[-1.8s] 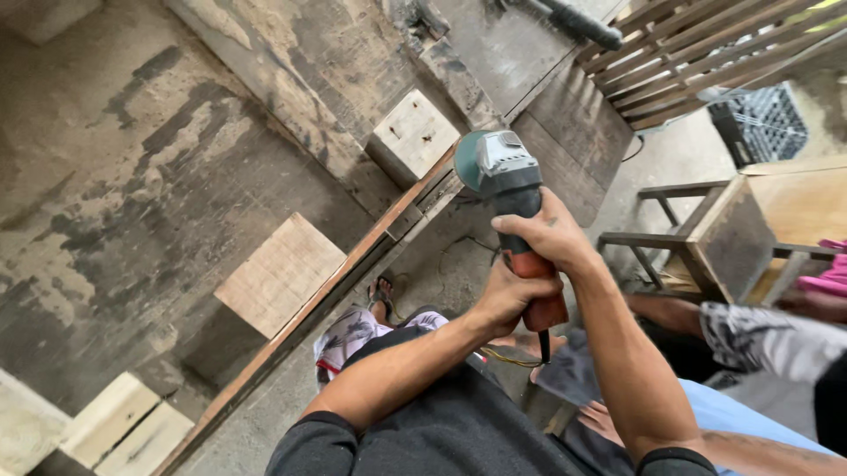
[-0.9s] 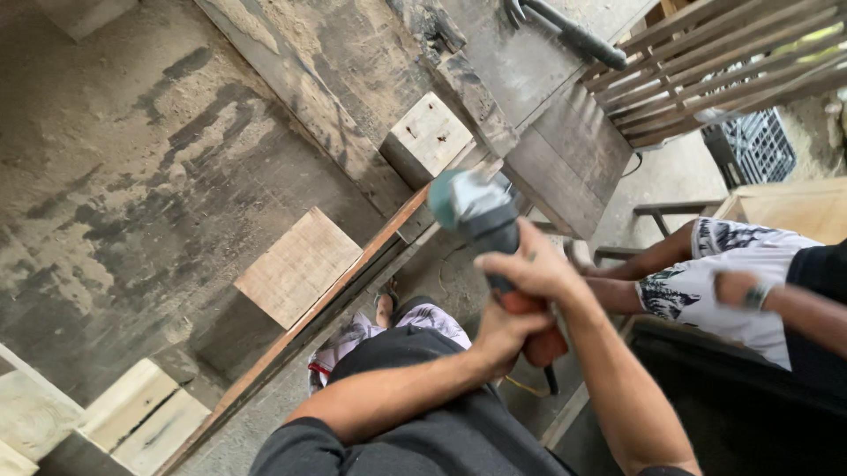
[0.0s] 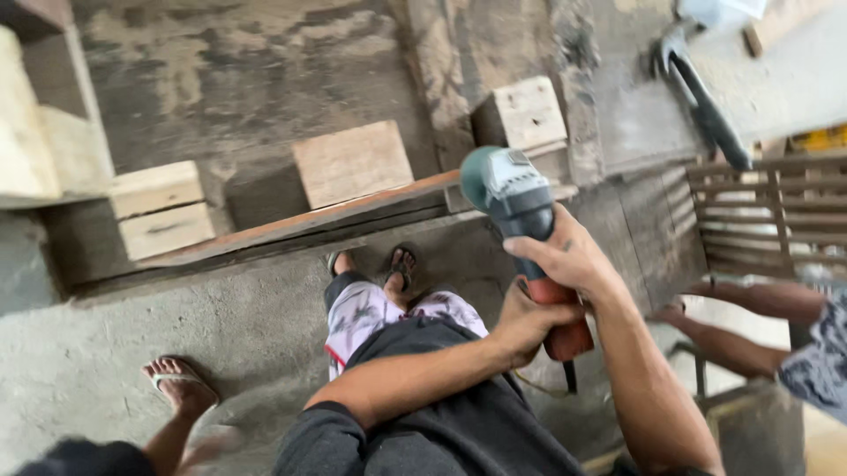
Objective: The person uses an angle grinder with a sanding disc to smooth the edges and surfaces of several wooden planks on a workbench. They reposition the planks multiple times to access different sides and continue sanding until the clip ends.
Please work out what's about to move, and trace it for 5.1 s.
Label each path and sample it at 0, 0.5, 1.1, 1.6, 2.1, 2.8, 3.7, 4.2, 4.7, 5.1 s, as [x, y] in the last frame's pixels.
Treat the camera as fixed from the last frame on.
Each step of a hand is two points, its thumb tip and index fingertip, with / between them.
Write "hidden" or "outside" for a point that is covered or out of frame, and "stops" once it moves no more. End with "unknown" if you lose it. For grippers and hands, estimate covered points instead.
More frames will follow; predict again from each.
orange and black angle grinder: [529, 235] [508, 242] [353, 272] [425, 259] [317, 290] [313, 282] [350, 269] [533, 304] [600, 329] [620, 326]
pale wooden plank with three attached blocks: [344, 209] [344, 209] [344, 209] [344, 209] [344, 209] [344, 209] [344, 209] [344, 209] [368, 177] [363, 127]
left hand: [572, 310]/[568, 290] [555, 319]/[550, 296] [430, 338]/[424, 319] [476, 338]/[468, 311] [392, 354]/[380, 322] [384, 345]/[377, 320] [409, 343]/[407, 323] [487, 381]/[496, 333] [357, 174]/[308, 150] [333, 117]/[293, 116]
right hand: [503, 245]/[526, 210] [484, 255]/[504, 220] [339, 304]/[368, 245] [401, 274]/[424, 235] [300, 319]/[318, 258] [290, 312]/[314, 248] [332, 291]/[362, 238] [517, 318]/[529, 290] [599, 340]/[597, 311] [617, 337]/[616, 308]

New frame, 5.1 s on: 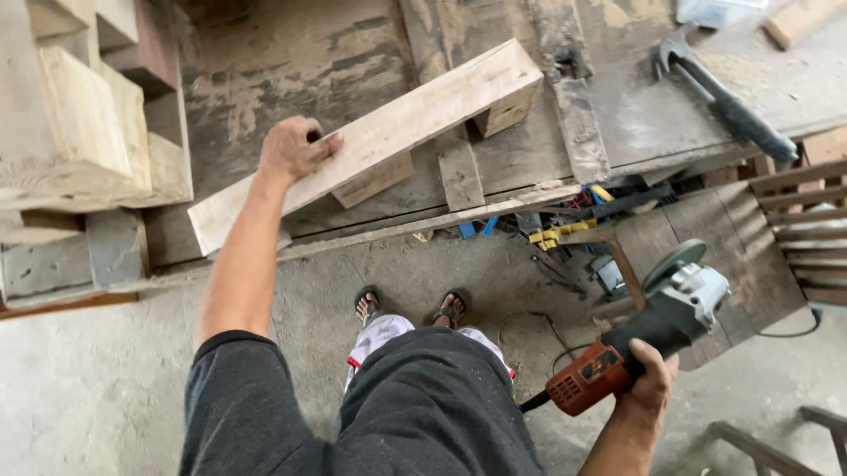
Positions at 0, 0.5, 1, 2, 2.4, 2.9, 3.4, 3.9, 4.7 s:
orange and black angle grinder: [644, 333] [639, 338] [627, 361] [490, 324] [491, 318] [487, 316] [486, 311] [487, 309] [487, 321]
pale wooden plank with three attached blocks: [368, 141] [366, 148] [399, 137] [378, 153] [377, 149] [379, 150] stops
left hand: [349, 138]/[322, 143] [434, 142]/[427, 77] [406, 163]/[452, 122] [407, 203]/[450, 160] [409, 194]/[451, 147] [418, 188]/[459, 147] stops
right hand: [639, 344]/[642, 316] [636, 348]/[646, 319] [619, 371]/[620, 345] [486, 327]/[478, 313] [485, 317]/[481, 306] [483, 320]/[479, 306] [482, 317]/[479, 303] [483, 311]/[477, 299] [483, 319]/[479, 306]

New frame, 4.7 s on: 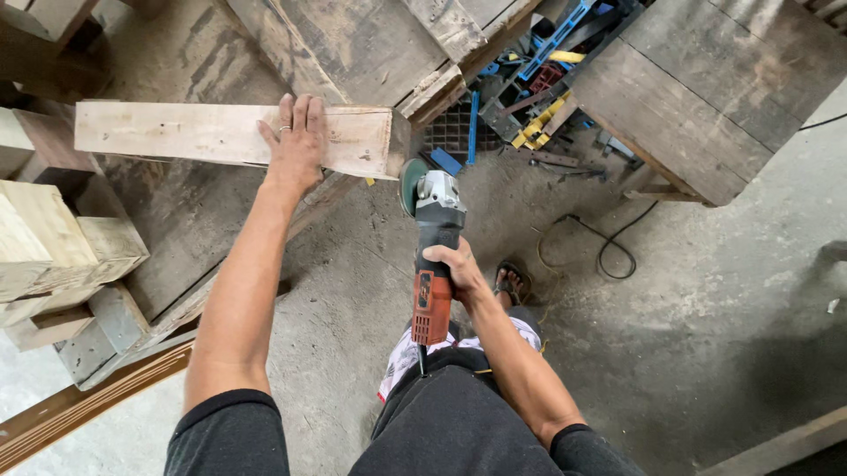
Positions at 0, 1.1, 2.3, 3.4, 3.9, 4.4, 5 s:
orange and black angle grinder: [435, 249] [445, 228] [445, 229] [442, 212] [440, 221] [445, 221] [446, 204]
left hand: [311, 152]/[322, 85] [320, 180]/[326, 99] [325, 156]/[333, 93] [319, 151]/[329, 86] [317, 160]/[329, 90] [320, 148]/[330, 85] [320, 160]/[329, 92]
right hand: [425, 249]/[425, 238] [439, 237]/[427, 230] [437, 231]/[423, 224] [436, 229]/[428, 218] [436, 238]/[427, 218] [437, 216]/[429, 208] [435, 202]/[429, 198]

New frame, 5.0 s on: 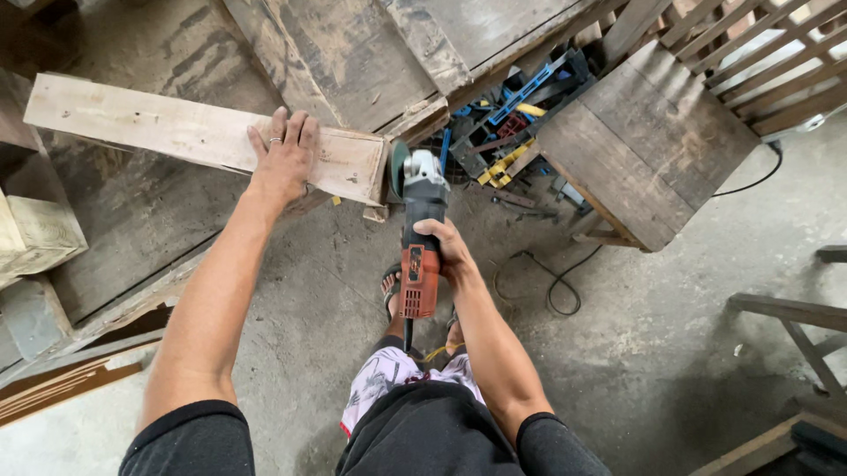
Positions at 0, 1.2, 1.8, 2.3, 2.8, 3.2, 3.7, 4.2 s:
orange and black angle grinder: [422, 225] [419, 233] [486, 272] [547, 293] [521, 294] [508, 291] [408, 271] [378, 269]
pale wooden plank with three attached blocks: [208, 134] [205, 133] [202, 133] [214, 119] [144, 11] [216, 74] [225, 72] [223, 72]
left hand: [302, 170]/[321, 107] [301, 160]/[321, 101] [264, 160]/[195, 95] [51, 52]/[90, 52] outside [343, 117]/[326, 90] [304, 149]/[339, 82] [311, 123]/[343, 73]
right hand: [414, 222]/[406, 218] [408, 229]/[403, 224] [487, 256]/[470, 258] [561, 283]/[540, 269] [535, 285]/[522, 270] [514, 287]/[495, 275] [402, 270]/[396, 262] [370, 265]/[373, 256]

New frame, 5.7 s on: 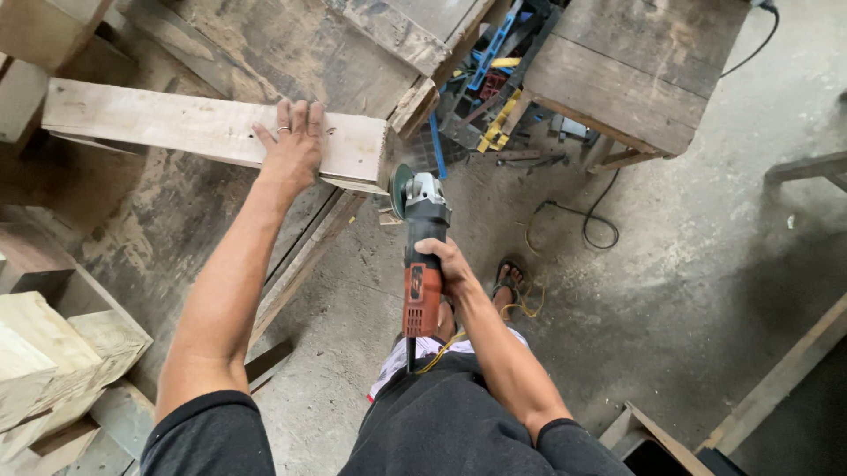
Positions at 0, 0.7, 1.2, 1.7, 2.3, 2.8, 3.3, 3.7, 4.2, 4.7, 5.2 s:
orange and black angle grinder: [423, 247] [420, 268] [430, 242] [426, 242] [423, 257] [422, 242] [425, 272] [426, 269] [426, 247] [509, 226] [531, 139]
left hand: [305, 145]/[322, 86] [305, 152]/[320, 92] [302, 164]/[316, 105] [300, 170]/[314, 113] [302, 167]/[314, 109] [303, 163]/[316, 106] [305, 162]/[317, 104] [309, 157]/[318, 102] [310, 151]/[325, 97] [417, 239]/[400, 205] [486, 262]/[495, 221]
right hand: [415, 243]/[409, 240] [415, 257]/[405, 251] [425, 241]/[414, 241] [423, 257]/[410, 251] [419, 266]/[409, 248] [417, 261]/[406, 247] [422, 259]/[408, 245] [423, 251]/[405, 246] [421, 242]/[401, 239] [515, 212]/[488, 209] [518, 130]/[512, 127]

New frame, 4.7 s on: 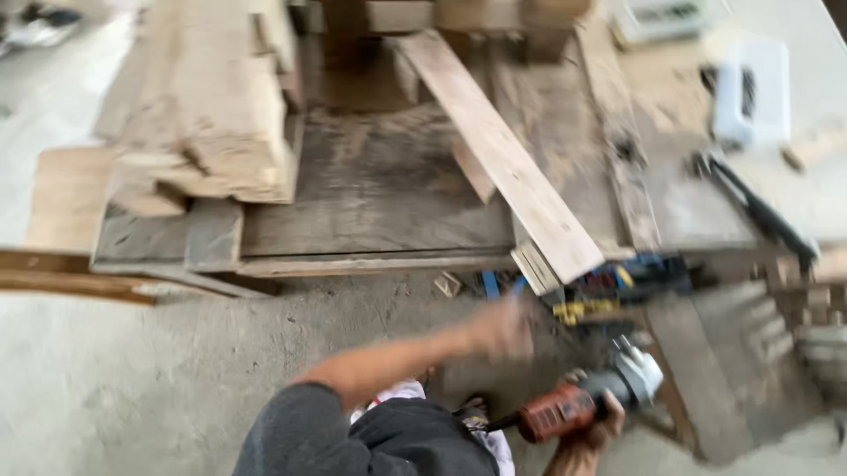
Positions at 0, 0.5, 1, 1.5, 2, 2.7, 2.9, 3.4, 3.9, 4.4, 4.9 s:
orange and black angle grinder: [596, 394] [670, 357] [655, 357] [665, 376] [690, 372] [689, 256] [676, 218] [662, 189] [672, 184] [677, 180] [682, 187]
pale wooden plank with three attached blocks: [496, 148] [496, 148] [496, 148] [496, 148] [496, 148] [496, 148] [496, 148] [494, 155] [492, 153] [375, 202] [383, 239]
left hand: [544, 339]/[549, 305] [568, 404]/[589, 381] [575, 408]/[586, 374] [578, 425]/[579, 382] [637, 424]/[646, 420] [666, 347]/[664, 290] [602, 304]/[605, 282] [488, 206]/[450, 202] [493, 184]/[489, 199] [331, 243]/[325, 249] [330, 273]/[314, 302]
right hand: [615, 391]/[586, 366] [658, 340]/[642, 331] [660, 356]/[641, 335] [670, 378]/[654, 353] [701, 382]/[671, 348] [677, 275]/[678, 266] [668, 234]/[662, 230] [653, 208]/[679, 192] [644, 216]/[703, 197] [650, 218]/[708, 201] [652, 219]/[711, 206]

